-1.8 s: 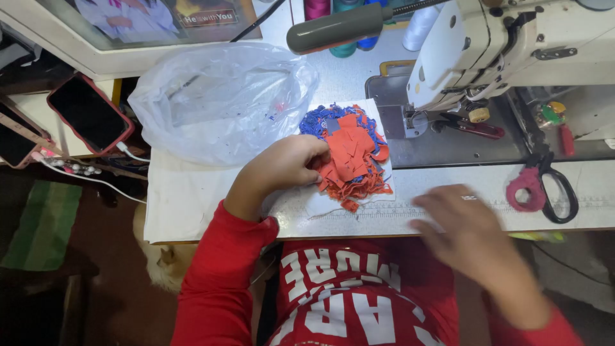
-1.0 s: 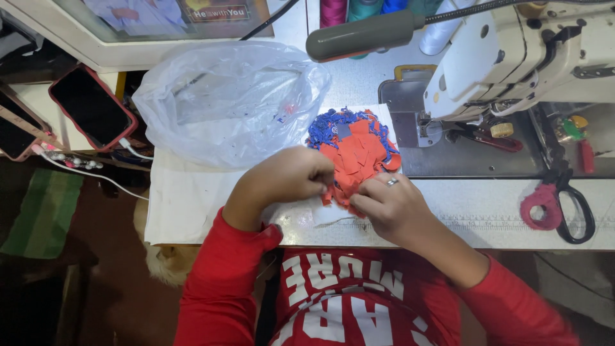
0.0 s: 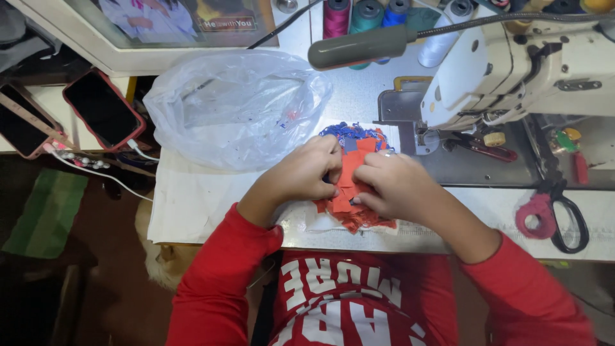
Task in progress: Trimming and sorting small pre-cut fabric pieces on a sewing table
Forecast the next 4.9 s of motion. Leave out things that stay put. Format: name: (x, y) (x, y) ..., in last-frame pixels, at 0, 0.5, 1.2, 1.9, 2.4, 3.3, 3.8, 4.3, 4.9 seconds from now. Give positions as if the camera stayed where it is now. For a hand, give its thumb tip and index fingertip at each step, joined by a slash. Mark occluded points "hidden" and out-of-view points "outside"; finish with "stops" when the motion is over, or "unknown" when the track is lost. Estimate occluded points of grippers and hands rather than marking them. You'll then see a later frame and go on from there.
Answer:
left hand: (336, 193)/(330, 182) (313, 194)/(312, 179) (321, 194)/(325, 194) (310, 185)/(324, 176) (307, 185)/(317, 176) (320, 187)/(328, 180) (324, 194)/(323, 159) (326, 167)/(327, 153) (314, 164)/(314, 155)
right hand: (358, 198)/(362, 181) (337, 211)/(346, 194) (338, 197)/(346, 193) (341, 192)/(339, 196) (323, 204)/(329, 197) (344, 196)/(346, 192) (352, 180)/(352, 169) (353, 166)/(349, 167) (337, 188)/(340, 191)

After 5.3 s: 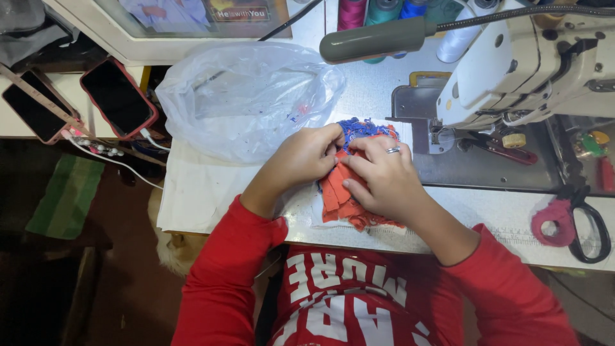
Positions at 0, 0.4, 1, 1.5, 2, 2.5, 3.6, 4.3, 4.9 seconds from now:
left hand: (335, 159)/(339, 146) (324, 162)/(335, 154) (331, 156)/(343, 143) (331, 153)/(340, 141) (324, 137)/(327, 125) (341, 150)/(341, 125) (374, 166)/(374, 128) (371, 150)/(371, 113) (383, 189)/(384, 135)
right hand: (344, 179)/(348, 162) (362, 169)/(368, 166) (348, 169)/(353, 168) (351, 169)/(354, 167) (346, 160)/(353, 149) (379, 154)/(376, 143) (395, 144)/(386, 134) (409, 168)/(407, 165) (398, 168)/(392, 159)

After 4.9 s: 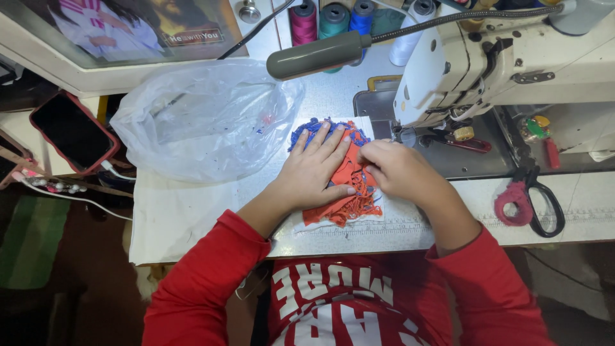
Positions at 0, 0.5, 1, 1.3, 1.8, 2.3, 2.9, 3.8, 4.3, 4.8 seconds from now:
left hand: (355, 192)/(349, 139) (351, 179)/(340, 132) (351, 181)/(339, 134) (351, 181)/(340, 134) (327, 147)/(322, 110) (329, 165)/(325, 152) (331, 156)/(328, 150) (332, 149)/(330, 140) (353, 200)/(357, 158) (347, 223)/(361, 151)
right hand: (367, 169)/(361, 161) (353, 165)/(357, 154) (385, 165)/(386, 161) (384, 171)/(377, 162) (367, 162)/(362, 153) (345, 157)/(351, 156) (350, 156)/(349, 151) (341, 154)/(344, 148) (369, 200)/(370, 197) (374, 198)/(374, 199)

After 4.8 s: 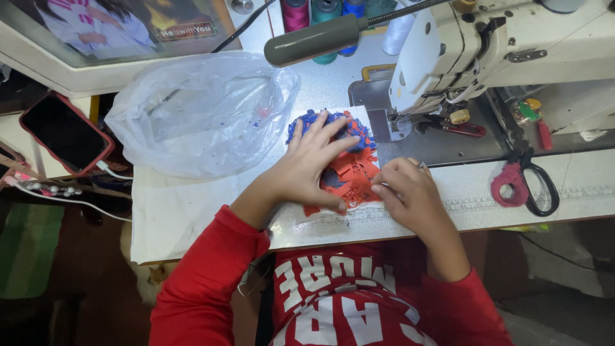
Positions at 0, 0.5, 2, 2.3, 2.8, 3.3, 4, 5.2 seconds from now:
left hand: (349, 211)/(359, 140) (339, 199)/(361, 147) (311, 130)/(307, 106) (310, 139)/(308, 107) (301, 135)/(298, 106) (312, 134)/(320, 120) (313, 145)/(311, 115) (321, 148)/(317, 140)
right hand: (374, 185)/(374, 187) (360, 191)/(363, 192) (320, 129)/(326, 130) (312, 128)/(322, 130) (323, 151)/(334, 147) (325, 143)/(331, 144) (321, 155)/(325, 156) (340, 155)/(346, 151)

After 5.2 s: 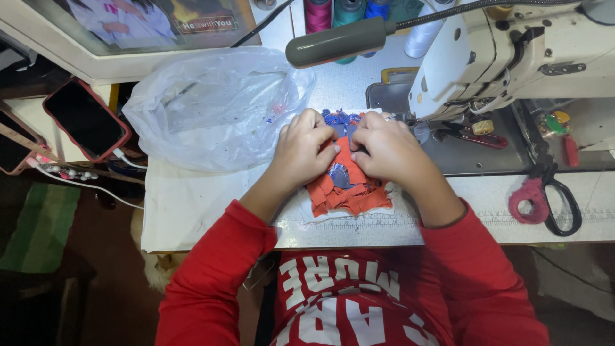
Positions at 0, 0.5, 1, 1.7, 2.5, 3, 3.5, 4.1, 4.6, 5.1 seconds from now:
left hand: (336, 149)/(333, 140) (337, 144)/(332, 142) (339, 151)/(336, 144) (347, 174)/(343, 145) (351, 167)/(351, 148) (357, 185)/(359, 161) (358, 187)/(360, 149) (359, 174)/(357, 139) (357, 142)/(367, 121) (363, 152)/(359, 141)
right hand: (355, 157)/(361, 154) (353, 153)/(356, 148) (366, 136)/(372, 135) (371, 135)/(375, 138) (365, 151)/(377, 156) (374, 143)/(377, 141) (381, 140)/(376, 132) (378, 136)/(380, 135) (369, 139)/(370, 142) (377, 141)/(383, 142)

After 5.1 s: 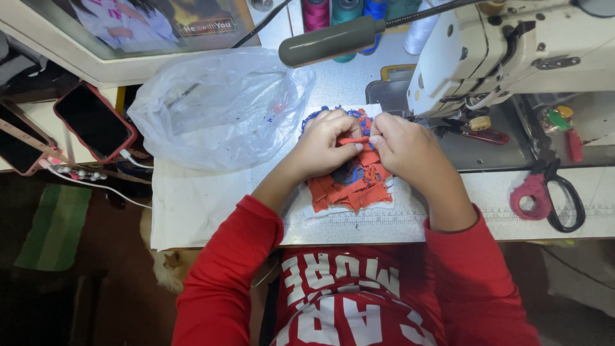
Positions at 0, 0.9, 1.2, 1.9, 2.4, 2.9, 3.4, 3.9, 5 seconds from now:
left hand: (361, 148)/(357, 138) (372, 119)/(373, 112) (373, 116)/(373, 106) (347, 104)/(342, 95) (323, 130)/(325, 111) (326, 125)/(335, 110) (318, 128)/(325, 124) (331, 158)/(334, 140) (328, 179)/(340, 149)
right hand: (375, 138)/(381, 138) (387, 136)/(389, 140) (385, 137)/(389, 142) (376, 135)/(371, 128) (366, 136)/(361, 123) (363, 130)/(352, 115) (345, 138)/(338, 126) (358, 160)/(356, 156) (375, 188)/(372, 179)

